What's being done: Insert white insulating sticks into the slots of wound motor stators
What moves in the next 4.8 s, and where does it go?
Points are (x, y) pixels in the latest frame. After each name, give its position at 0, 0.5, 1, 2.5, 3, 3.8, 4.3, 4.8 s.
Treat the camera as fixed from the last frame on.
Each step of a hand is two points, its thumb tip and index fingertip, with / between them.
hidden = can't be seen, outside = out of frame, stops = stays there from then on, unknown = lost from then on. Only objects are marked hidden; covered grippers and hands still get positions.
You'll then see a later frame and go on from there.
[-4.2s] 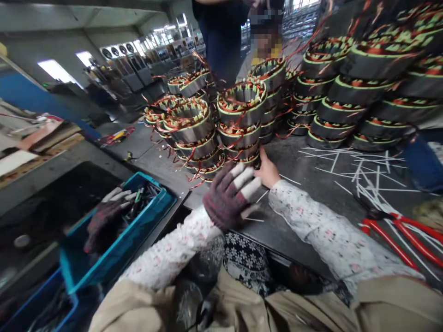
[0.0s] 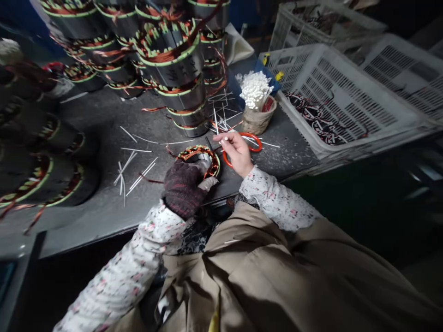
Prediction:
white insulating stick: (216, 124) (216, 120) (226, 168) hidden (224, 184) (227, 184) (227, 181) (226, 181)
left hand: (212, 178)/(204, 176) (217, 176)/(208, 180) (215, 184)/(206, 157) (216, 179)/(199, 152) stops
right hand: (221, 141)/(215, 139) (223, 145)/(218, 143) (238, 187)/(233, 190) unknown

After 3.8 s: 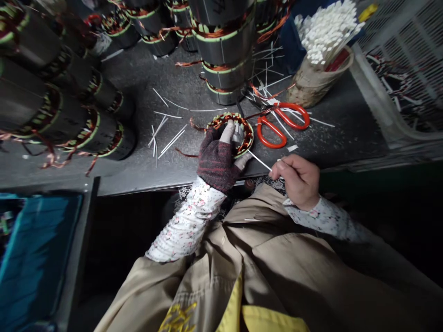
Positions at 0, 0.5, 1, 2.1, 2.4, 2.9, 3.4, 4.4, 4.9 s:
white insulating stick: (260, 160) (261, 156) (259, 156) (267, 181) (260, 156) (262, 160) (250, 154) (245, 149) (255, 142)
left hand: (253, 156)/(235, 121) (251, 154)/(237, 120) (250, 153)/(235, 119) (250, 153)/(240, 141) (248, 155)/(238, 122) (248, 155)/(235, 122) (243, 151)/(232, 123) (242, 148)/(245, 142) (244, 151)/(238, 129)
right hand: (275, 161)/(272, 176) (282, 167)/(277, 180) (269, 162)/(271, 178) (246, 168)/(247, 161) (257, 155)/(265, 169) (239, 150)/(252, 149) (244, 154)/(256, 151) (247, 147)/(253, 157) (267, 144)/(265, 162)

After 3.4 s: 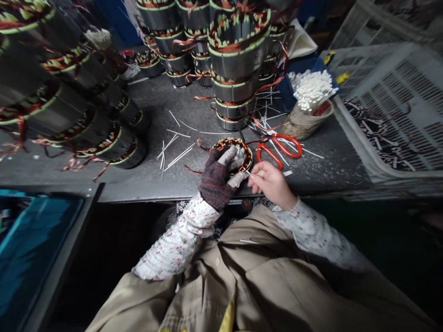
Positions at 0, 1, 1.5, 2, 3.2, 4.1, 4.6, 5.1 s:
white insulating stick: (252, 176) (247, 172) (258, 167) (250, 159) (239, 125) stops
white insulating stick: hidden hidden hidden hidden (292, 152) (247, 177) (249, 180) (254, 168)
left hand: (245, 173)/(238, 149) (245, 171)/(247, 165) (247, 173)/(242, 154) (252, 181)/(239, 151) (246, 182)/(241, 174) (241, 173)/(244, 170) (242, 177)/(246, 171) (251, 180)/(245, 178)
right hand: (246, 176)/(256, 174) (250, 171)/(254, 179) (267, 171)/(264, 185) (259, 146)/(251, 159) (288, 164)/(280, 166) (250, 177)/(249, 185) (250, 179)/(256, 194) (265, 143)/(262, 165)

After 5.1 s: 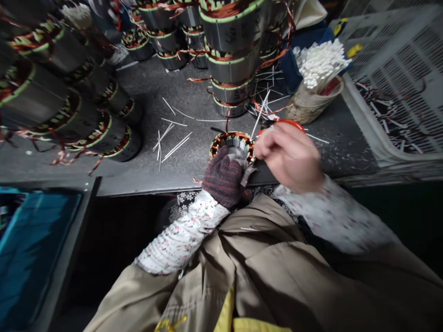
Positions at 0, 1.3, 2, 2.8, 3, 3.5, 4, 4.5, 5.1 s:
white insulating stick: (255, 155) (257, 115) stops
white insulating stick: hidden hidden (331, 75) (258, 180) (257, 178) (262, 195) (253, 175) (254, 174) (264, 187)
left hand: (251, 168)/(245, 166) (247, 172)/(242, 169) (248, 170)/(242, 166) (246, 173)/(246, 145) (246, 172)/(245, 144) (244, 172)/(248, 148) (246, 173)/(246, 143) stops
right hand: (266, 125)/(264, 151) (326, 85)/(327, 84) (324, 79)/(328, 80) (272, 180)/(270, 195) (265, 167)/(260, 182) (252, 190)/(251, 172) (256, 176)/(260, 188) (259, 177)/(262, 186) (242, 170)/(254, 169)

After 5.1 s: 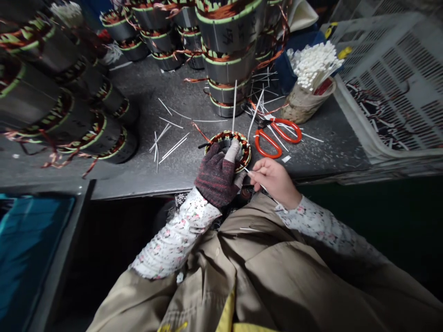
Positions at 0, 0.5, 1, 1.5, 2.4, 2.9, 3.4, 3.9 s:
wound motor stator: (229, 152) (226, 151) (227, 152) (226, 152) (229, 153) (220, 156) stops
red-handled scissors: (271, 129) (271, 129) (271, 129) (271, 129) (270, 132) (270, 140) (262, 149) (262, 164)
white insulating stick: (262, 185) (251, 180) (245, 166) (250, 166) (225, 161) stops
left hand: (245, 171)/(242, 140) (236, 168)/(229, 139) (238, 162)/(243, 159) (240, 166)/(245, 159) (244, 172)/(238, 156) (234, 177)/(229, 161) stops
right hand: (241, 169)/(252, 168) (239, 169)/(249, 168) (246, 166)/(244, 174) (248, 164)/(256, 179) (275, 140)/(270, 131) (276, 146)/(265, 127) (255, 148)/(247, 136) (262, 165)/(250, 156)

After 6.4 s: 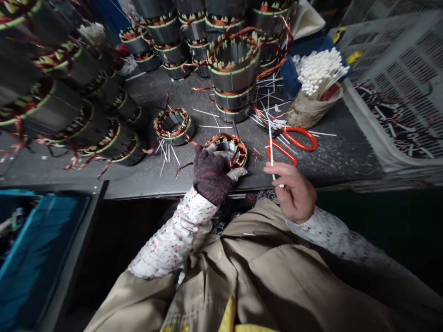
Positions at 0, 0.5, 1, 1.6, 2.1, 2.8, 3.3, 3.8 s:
wound motor stator: (226, 154) (227, 154) (226, 154) (225, 155) (224, 156) (233, 157) (236, 154) (241, 155)
white insulating stick: (271, 149) (256, 179) (246, 169) (246, 170) (244, 171) (244, 141) (283, 146) (287, 163)
left hand: (243, 168)/(232, 163) (244, 173)/(236, 144) (238, 167)/(240, 157) (238, 168)/(242, 164) (238, 168)/(243, 163) (242, 180)/(231, 148) (248, 186)/(244, 172) (232, 175)/(243, 171)
right hand: (276, 189)/(269, 188) (275, 200)/(271, 203) (248, 168)/(246, 175) (248, 171)/(250, 180) (247, 170)/(255, 185) (231, 172)/(235, 168) (240, 176)/(244, 174) (307, 111)/(305, 115)

